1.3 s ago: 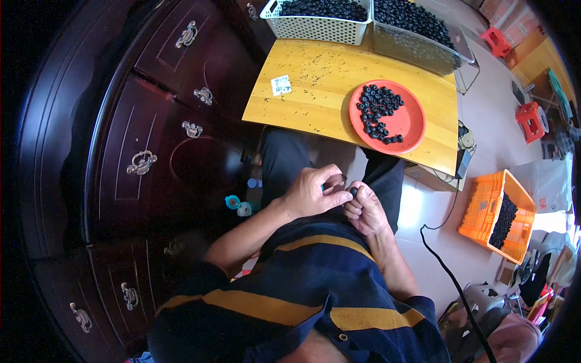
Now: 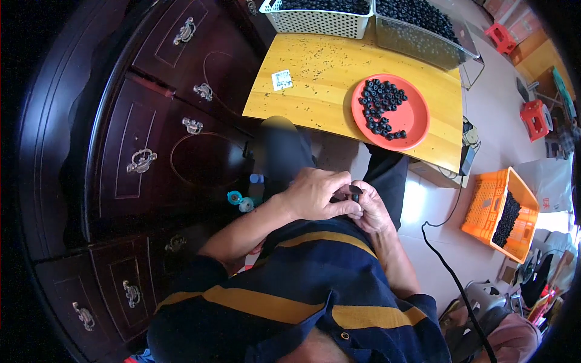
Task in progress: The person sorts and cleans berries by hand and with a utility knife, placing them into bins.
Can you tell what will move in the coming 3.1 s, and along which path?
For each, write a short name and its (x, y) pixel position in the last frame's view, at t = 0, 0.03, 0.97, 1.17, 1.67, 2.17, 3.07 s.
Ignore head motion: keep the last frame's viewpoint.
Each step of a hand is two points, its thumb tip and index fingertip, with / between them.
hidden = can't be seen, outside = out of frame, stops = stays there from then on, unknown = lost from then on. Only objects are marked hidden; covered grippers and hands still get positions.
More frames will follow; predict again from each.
small black berry: (355, 191) (355, 192) (355, 189) (353, 190) (340, 140) (325, 92) hidden
left hand: (360, 209)/(342, 190) (360, 210)/(342, 190) (359, 203)/(341, 187) (358, 203)/(340, 189) (342, 183)/(333, 175) (326, 105)/(317, 108) (345, 191)/(348, 180)
right hand: (366, 193)/(353, 195) (366, 194)/(353, 196) (362, 188)/(355, 192) (362, 188)/(355, 192) (352, 181)/(346, 187) (361, 176)/(346, 177) (357, 180)/(343, 176)

